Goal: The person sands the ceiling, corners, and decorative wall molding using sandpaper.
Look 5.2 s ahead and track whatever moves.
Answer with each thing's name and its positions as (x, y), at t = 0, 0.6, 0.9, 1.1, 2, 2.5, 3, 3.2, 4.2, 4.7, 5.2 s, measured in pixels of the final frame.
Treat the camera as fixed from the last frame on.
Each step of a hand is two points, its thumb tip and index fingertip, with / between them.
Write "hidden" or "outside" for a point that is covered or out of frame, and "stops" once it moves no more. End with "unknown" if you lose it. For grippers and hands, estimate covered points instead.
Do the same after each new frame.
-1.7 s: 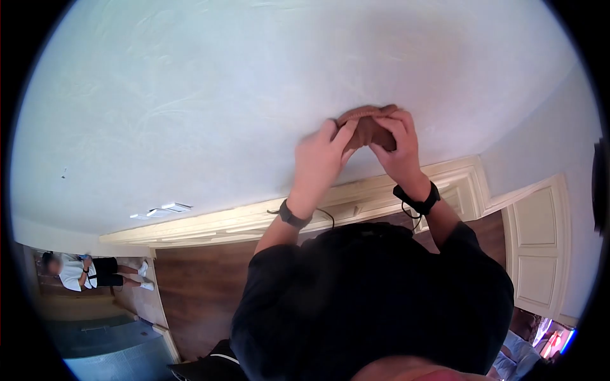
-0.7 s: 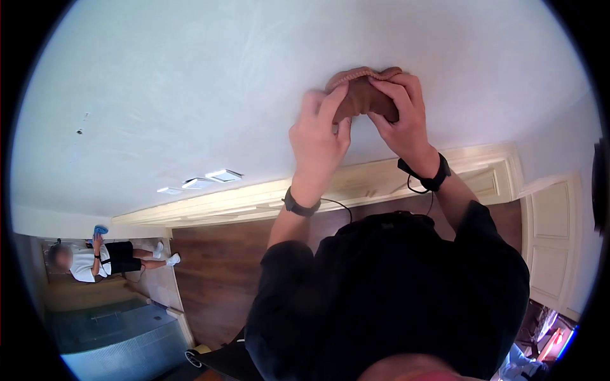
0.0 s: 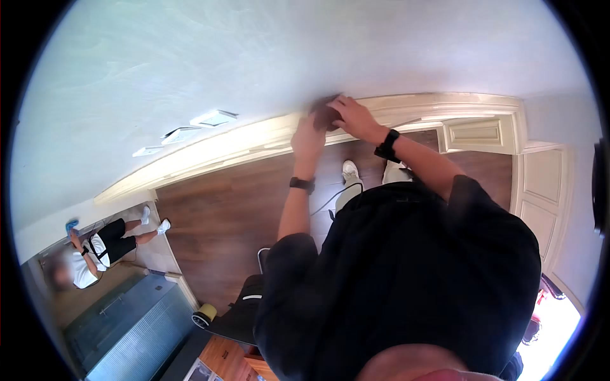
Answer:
brown cloth: (326, 113) (368, 115) (347, 120) (346, 123) (448, 111) (437, 116) (435, 118) (435, 132) (476, 122) (455, 126) (502, 108)
left hand: (325, 127)/(317, 114) (363, 128)/(359, 116) (346, 133)/(342, 121) (345, 135)/(340, 122) (450, 122)/(443, 120) (436, 125)/(431, 118) (430, 130)/(426, 118) (429, 141)/(427, 128) (470, 128)/(469, 120) (453, 132)/(448, 125) (499, 117)/(499, 104)
right hand: (337, 122)/(331, 105) (375, 125)/(371, 109) (358, 130)/(354, 114) (356, 130)/(351, 117) (454, 119)/(451, 108) (445, 121)/(444, 110) (444, 124)/(442, 112) (441, 138)/(440, 125) (478, 127)/(479, 116) (462, 129)/(462, 122) (501, 118)/(505, 106)

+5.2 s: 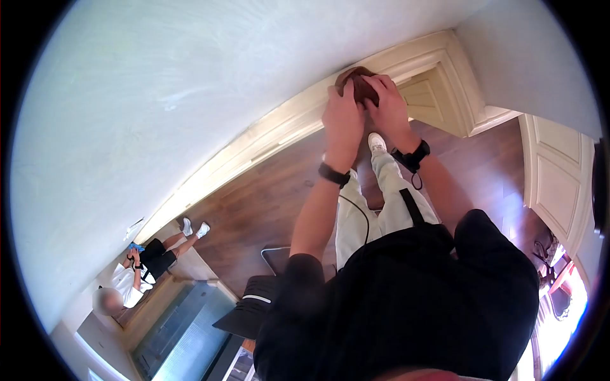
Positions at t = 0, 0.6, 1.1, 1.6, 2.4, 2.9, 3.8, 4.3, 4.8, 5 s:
brown cloth: (359, 85) (295, 116) (323, 98) (299, 112) (441, 56) (472, 131) (493, 143) hidden (571, 140) (587, 148)
left hand: (355, 104)/(347, 83) (303, 125)/(296, 115) (328, 113)/(317, 105) (309, 124)/(300, 118) (438, 61)/(437, 51) (470, 142)/(468, 128) (489, 156)/(487, 136) unknown
right hand: (366, 100)/(364, 78) (310, 120)/(301, 106) (335, 108)/(325, 92) (313, 119)/(303, 105) (450, 66)/(448, 51) (478, 141)/(480, 123) (499, 148)/(498, 131) unknown

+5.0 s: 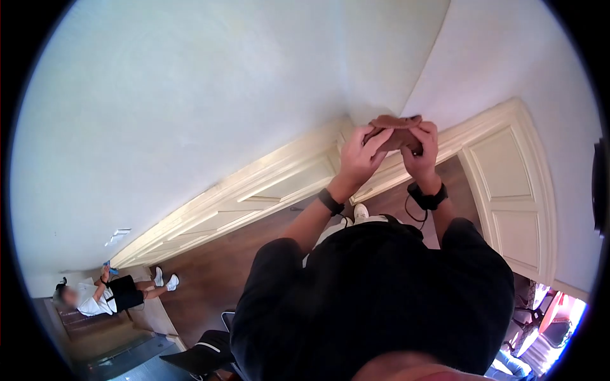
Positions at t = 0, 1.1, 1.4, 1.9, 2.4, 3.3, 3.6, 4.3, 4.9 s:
brown cloth: (396, 133) (458, 121) (470, 127) (506, 108) (480, 110) (420, 103) (409, 115) (367, 157) (405, 139)
left hand: (385, 146)/(388, 130) (442, 143)/(456, 127) (462, 138)/(468, 127) (492, 116)/(504, 103) (474, 119)/(480, 109) (418, 111)/(414, 105) (408, 122)/(402, 116) (367, 166)/(361, 161) (401, 148)/(398, 141)
right hand: (405, 141)/(409, 124) (459, 128)/(471, 115) (470, 132)/(479, 120) (507, 114)/(519, 101) (479, 114)/(486, 103) (426, 106)/(421, 96) (415, 117)/(409, 106) (374, 159)/(370, 149) (413, 143)/(408, 132)

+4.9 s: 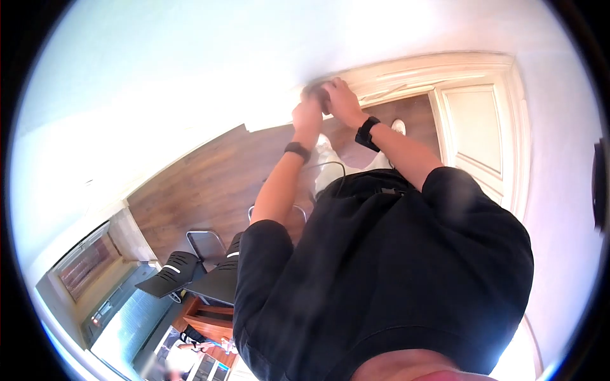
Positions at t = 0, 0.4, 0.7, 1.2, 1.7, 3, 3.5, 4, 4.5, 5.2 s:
brown cloth: (319, 96) (401, 78) (438, 72) (412, 78) (469, 71) (410, 76) (387, 17) (363, 55) (294, 70) (220, 37)
left hand: (315, 106)/(313, 96) (394, 88)/(390, 80) (429, 78)/(424, 69) (410, 87)/(405, 81) (464, 77)/(461, 72) (405, 88)/(400, 73) (364, 35)/(365, 12) (349, 67)/(348, 53) (286, 82)/(269, 70) (211, 52)/(172, 41)
right hand: (326, 104)/(323, 90) (411, 86)/(408, 72) (441, 77)/(439, 65) (423, 83)/(421, 72) (475, 78)/(474, 66) (418, 85)/(416, 69) (396, 32)/(407, 2) (365, 63)/(374, 48) (301, 78)/(293, 60) (230, 32)/(197, 1)

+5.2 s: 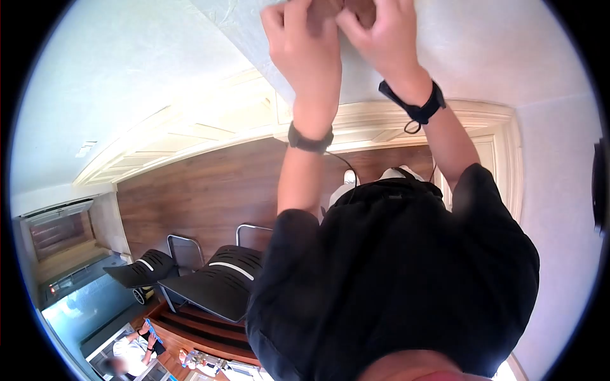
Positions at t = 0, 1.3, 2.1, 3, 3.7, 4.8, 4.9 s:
brown cloth: (339, 10) (344, 51) (543, 31) hidden (516, 78) (466, 79) (457, 81)
left hand: (322, 19)/outside (336, 60)/(332, 43) (528, 33)/(544, 25) unknown
right hand: (344, 11)/outside (356, 59)/(362, 40) (536, 39)/(550, 33) unknown

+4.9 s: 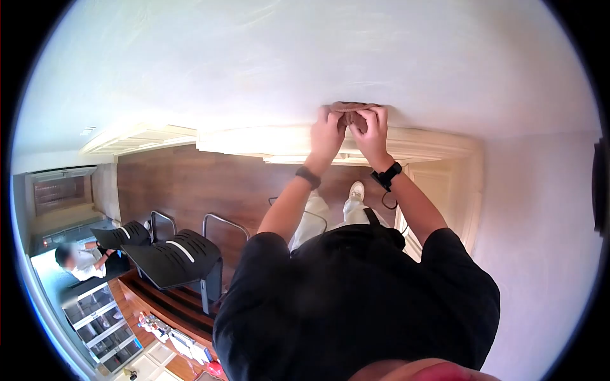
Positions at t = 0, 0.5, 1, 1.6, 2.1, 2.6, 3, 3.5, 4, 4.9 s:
brown cloth: (352, 114) (307, 108) (271, 81) (270, 97) (441, 62) (421, 96) (497, 50) (471, 105) (508, 80) (407, 135)
left hand: (343, 119)/(341, 111) (303, 112)/(297, 103) (270, 94)/(257, 78) (267, 105)/(257, 91) (416, 76)/(428, 49) (407, 104)/(414, 85) (465, 59)/(491, 34) (451, 108)/(468, 96) (480, 81)/(505, 66) (400, 142)/(404, 128)
right hand: (353, 121)/(358, 110) (315, 115)/(315, 100) (281, 90)/(278, 69) (276, 104)/(274, 85) (439, 73)/(462, 57) (424, 104)/(442, 88) (499, 70)/(528, 56) (464, 109)/(484, 102) (505, 90)/(530, 79) (412, 141)/(418, 130)

